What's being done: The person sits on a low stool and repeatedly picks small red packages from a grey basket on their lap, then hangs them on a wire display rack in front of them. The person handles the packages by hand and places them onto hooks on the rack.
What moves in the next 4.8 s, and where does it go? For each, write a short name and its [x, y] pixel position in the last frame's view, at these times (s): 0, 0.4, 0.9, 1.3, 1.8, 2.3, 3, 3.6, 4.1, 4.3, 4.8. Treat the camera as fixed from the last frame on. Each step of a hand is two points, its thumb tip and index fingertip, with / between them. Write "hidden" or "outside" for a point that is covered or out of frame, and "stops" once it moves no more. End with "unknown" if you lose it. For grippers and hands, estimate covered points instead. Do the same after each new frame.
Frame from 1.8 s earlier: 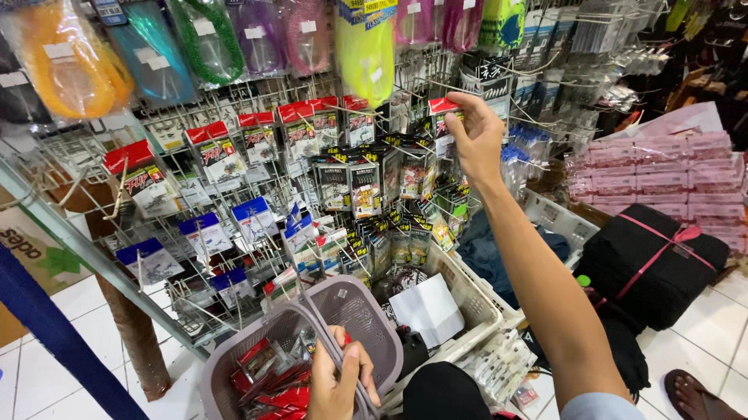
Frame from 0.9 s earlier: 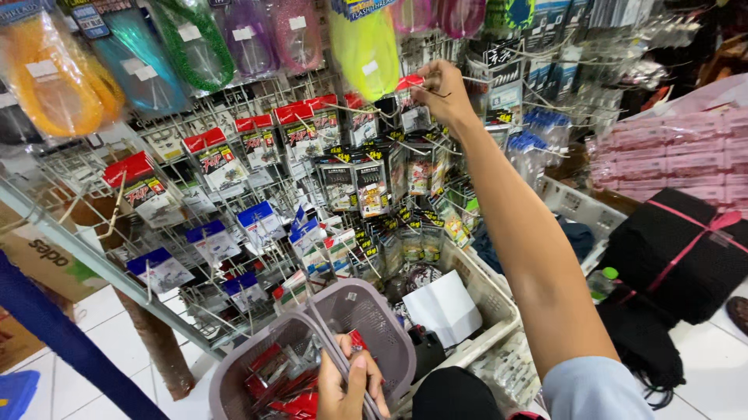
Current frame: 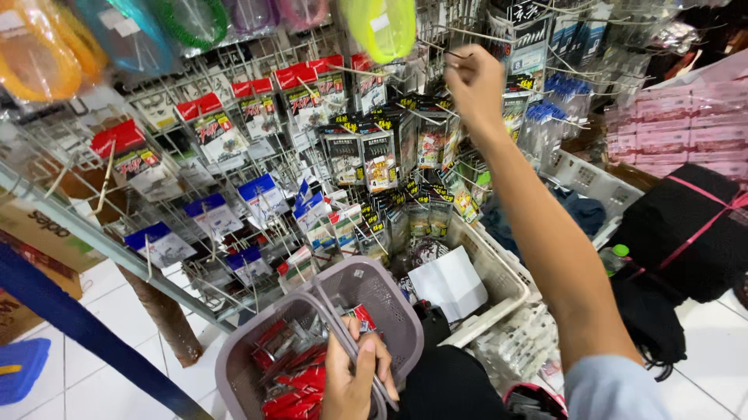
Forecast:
grey plastic basket: [318, 345] [315, 367] [310, 368] [307, 362] [303, 364] [301, 368] [303, 368] [307, 369] stops
red-topped fishhook packet: hidden hidden hidden hidden hidden [334, 324] [352, 284] [372, 273] [358, 272] [363, 266] [379, 243]
right hand: [449, 69]/[448, 57] [414, 283]/[402, 282] [357, 323]/[364, 321] [366, 322]/[361, 308] [347, 321]/[347, 322] [334, 316]/[334, 307] [344, 304]/[346, 289] [371, 267]/[348, 220] [352, 282]/[338, 230] [360, 263]/[351, 249] [381, 219]/[381, 215]

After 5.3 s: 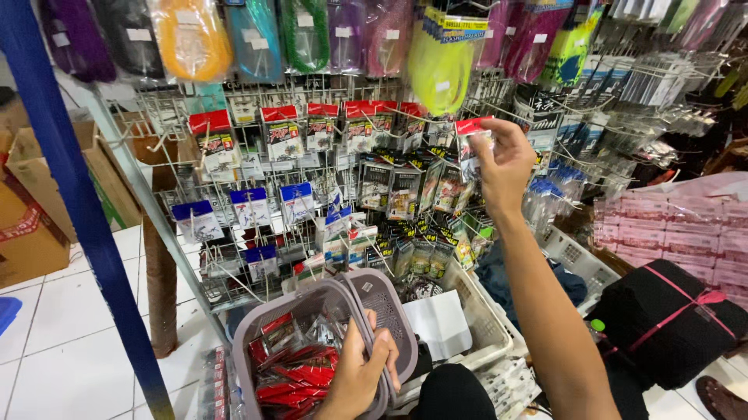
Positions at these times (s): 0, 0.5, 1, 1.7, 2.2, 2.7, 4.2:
grey plastic basket: [323, 350] [323, 360] stops
red-topped fishhook packet: [473, 147] [457, 144] [465, 141] [457, 148] [435, 142] hidden hidden
left hand: [386, 331]/[383, 332] [386, 335]/[382, 338] [390, 340]/[385, 343] [390, 341]/[381, 347] [389, 345]/[381, 346] [389, 344]/[384, 345] [393, 352]/[384, 353]
right hand: [472, 133]/[482, 122] [453, 134]/[462, 117] [468, 131]/[473, 117] [458, 138]/[462, 123] [445, 135]/[445, 124] [445, 141]/[444, 133] [355, 331]/[357, 331]

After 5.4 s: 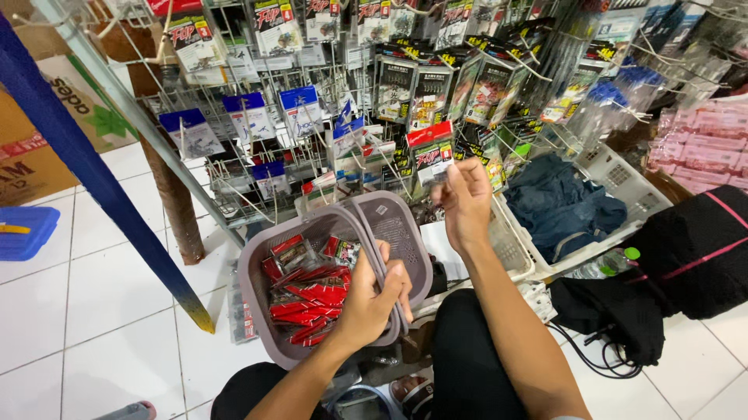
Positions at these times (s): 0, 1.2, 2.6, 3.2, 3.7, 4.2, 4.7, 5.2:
red-topped fishhook packet: [432, 154] [454, 151] [508, 21] [461, 15] [452, 18] stops
right hand: [450, 168]/[453, 177] [462, 159]/[469, 156] [517, 23]/[519, 2] [471, 32]/outside [490, 55]/[489, 30] [397, 266]/[400, 269] [371, 263]/[376, 270] [374, 241]/[379, 231]

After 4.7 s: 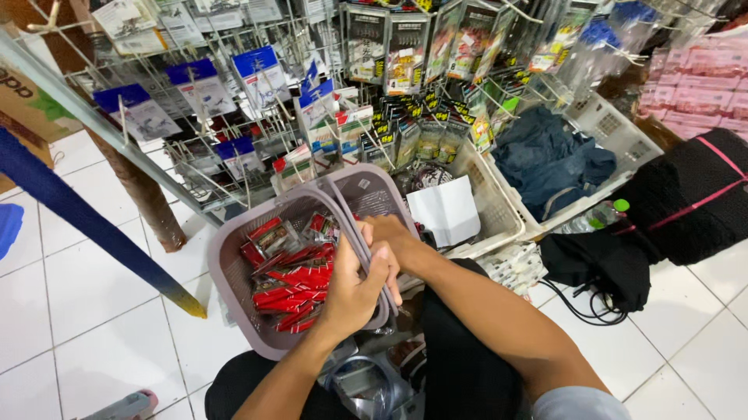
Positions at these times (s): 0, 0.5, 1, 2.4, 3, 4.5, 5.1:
red-topped fishhook packet: hidden [351, 213] [399, 184] [403, 153] outside outside hidden
right hand: [359, 235]/[365, 241] [360, 214]/[364, 202] [413, 153]/[409, 155] [401, 151]/[407, 133] outside outside outside

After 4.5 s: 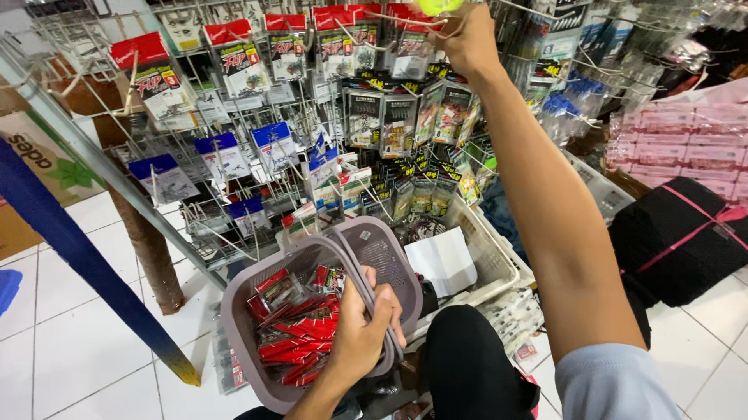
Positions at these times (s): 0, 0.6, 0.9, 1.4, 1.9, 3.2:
right hand: [432, 34]/[438, 24] [425, 29]/outside [449, 23]/[447, 3] [389, 276]/[386, 273] [335, 300]/[344, 280] [341, 269]/[338, 261]

